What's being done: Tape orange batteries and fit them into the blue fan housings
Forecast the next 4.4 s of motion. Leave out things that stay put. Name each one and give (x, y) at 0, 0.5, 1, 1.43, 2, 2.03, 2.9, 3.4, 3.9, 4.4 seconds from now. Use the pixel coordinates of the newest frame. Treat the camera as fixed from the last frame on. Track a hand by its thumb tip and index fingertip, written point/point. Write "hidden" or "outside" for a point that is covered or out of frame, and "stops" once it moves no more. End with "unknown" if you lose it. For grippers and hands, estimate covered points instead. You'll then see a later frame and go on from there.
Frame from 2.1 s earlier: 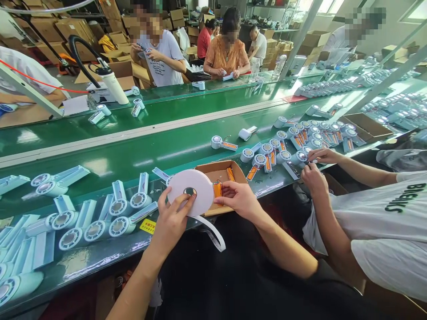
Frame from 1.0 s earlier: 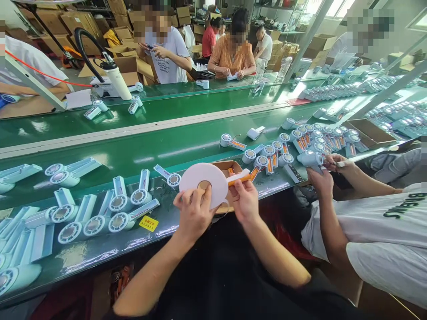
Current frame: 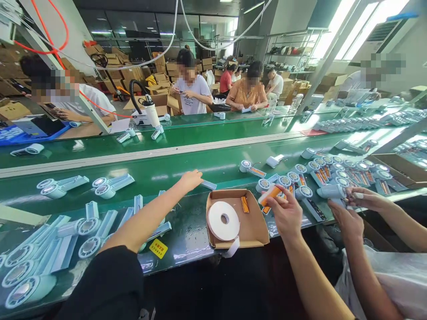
white tape roll: (223, 220) (223, 220) (223, 220) (223, 220) (225, 216) (226, 215) (199, 214) (204, 218) (210, 212) (223, 215)
orange battery: (270, 196) (211, 175) (206, 185) (211, 179) (224, 174) stops
orange battery: (244, 204) (244, 204) (244, 204) (244, 204) (244, 204) (244, 204) (237, 206) (231, 217) (237, 216) (275, 190)
blue fan housing: (204, 183) (205, 185) (205, 184) (206, 178) (220, 179) stops
left hand: (199, 190)/(199, 187) (207, 185)/(206, 182) (212, 181)/(211, 179) (208, 177)/(205, 174) (212, 235)/(222, 226) (213, 233)/(223, 224) (197, 233)/(201, 217) (197, 235)/(207, 220) (203, 229)/(216, 217) (233, 238)/(226, 215)
right hand: (268, 199)/(274, 188) (212, 180)/(211, 174) (211, 192)/(212, 187) (219, 174)/(219, 175) (256, 226)/(251, 227) (257, 224)/(252, 224) (241, 209)/(237, 207) (224, 230)/(227, 213) (231, 221)/(229, 211) (277, 188)/(279, 188)

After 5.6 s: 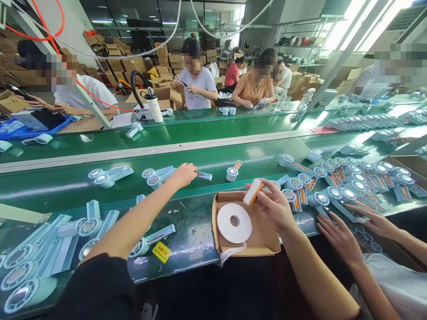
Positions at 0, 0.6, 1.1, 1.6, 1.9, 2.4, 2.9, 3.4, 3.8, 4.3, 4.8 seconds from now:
white tape roll: (234, 222) (234, 222) (234, 222) (234, 222) (234, 222) (234, 222) (234, 222) (234, 222) (236, 209) (199, 194) (194, 211)
small cardboard tray: (246, 224) (246, 224) (246, 224) (246, 224) (246, 224) (246, 224) (246, 224) (246, 224) (250, 224) (297, 207) (213, 256)
orange battery: (254, 192) (210, 175) (217, 172) (225, 168) (238, 172) stops
blue fan housing: (199, 174) (205, 179) (206, 176) (218, 167) (232, 169) stops
pair of blue fan housings: (159, 175) (159, 175) (159, 175) (169, 174) (166, 198) (158, 213) stops
pair of blue fan housings: (109, 175) (109, 175) (109, 175) (109, 175) (109, 175) (145, 177) (166, 177) (170, 193) stops
left hand: (192, 184)/(195, 184) (207, 176)/(206, 174) (211, 172)/(209, 170) (184, 181)/(179, 166) (171, 207)/(179, 188) unknown
right hand: (258, 192)/(256, 183) (210, 177)/(207, 173) (206, 182)/(207, 178) (221, 172)/(219, 167) (253, 198)/(249, 196) (305, 223)/(299, 219) (307, 229)/(299, 227) (280, 234)/(277, 226) (271, 234)/(264, 223) (323, 241)/(318, 228) (251, 294)/(233, 248)

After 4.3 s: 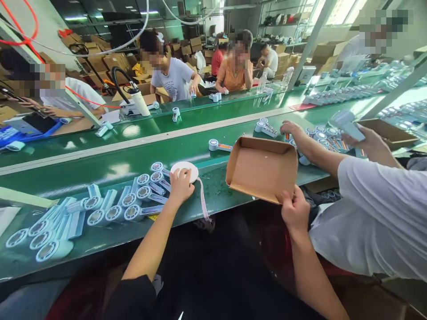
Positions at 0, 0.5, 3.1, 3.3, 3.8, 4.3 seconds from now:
white tape roll: (184, 172) (175, 181) hidden hidden hidden hidden
small cardboard tray: (262, 169) (199, 218) outside stops
left hand: (195, 185)/(193, 172) (181, 236)/(173, 221) outside outside outside outside
right hand: (282, 192)/(282, 185) (226, 236)/(214, 209) outside outside outside outside

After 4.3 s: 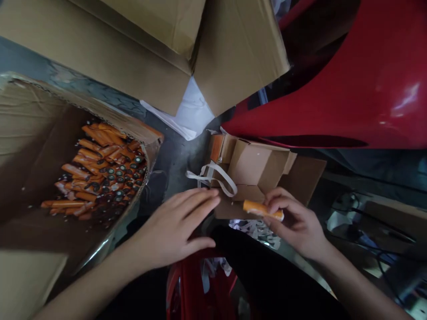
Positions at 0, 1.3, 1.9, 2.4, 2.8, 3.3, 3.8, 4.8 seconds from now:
orange battery: (263, 210) hidden hidden hidden hidden hidden (226, 195) hidden
handful of orange batteries: hidden hidden (127, 161) (129, 166) (132, 168) (114, 164) (193, 232) (248, 168)
left hand: (207, 230)/(209, 197) (134, 171)/(129, 152) (135, 172)/(120, 150) (135, 179)/(127, 158) (133, 178)/(132, 163) (107, 175)/(114, 162) (182, 254)/(193, 239) (94, 184)/(104, 188)
right hand: (267, 219)/(271, 221) (141, 177)/(127, 148) (135, 158)/(129, 148) (145, 169)/(134, 159) (143, 172)/(134, 161) (120, 181)/(109, 164) (204, 276)/(198, 224) (221, 179)/(220, 179)

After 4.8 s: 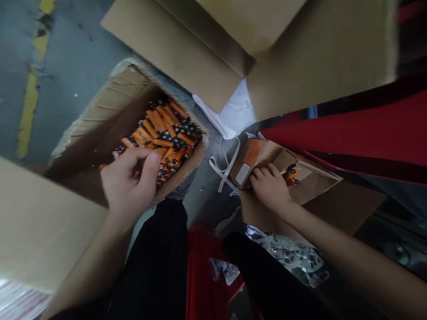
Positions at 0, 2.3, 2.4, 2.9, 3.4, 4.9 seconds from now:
handful of orange batteries: hidden (147, 129) (148, 130) (146, 142) (150, 151) (164, 168)
right hand: (255, 181)/(252, 181) (157, 126)/(162, 118) (157, 129)/(160, 123) (149, 136)/(148, 135) (149, 141)/(166, 148) (147, 156)/(149, 158)

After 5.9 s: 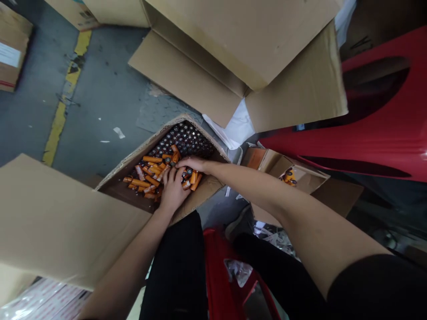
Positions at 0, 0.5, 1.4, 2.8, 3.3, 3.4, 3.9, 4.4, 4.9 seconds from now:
handful of orange batteries: (189, 178) (183, 177) (333, 205) (288, 183) stops
handful of orange batteries: hidden hidden hidden (193, 160) (179, 161) (176, 162) (180, 168) (178, 173) (183, 176)
left hand: (185, 187)/(182, 168) (182, 180)/(185, 169) (319, 204)/(335, 199) (192, 162)/(189, 155) (180, 163)/(165, 150) (179, 164)/(166, 155) (181, 179)/(173, 164) (171, 180)/(173, 173) (185, 186)/(179, 174)

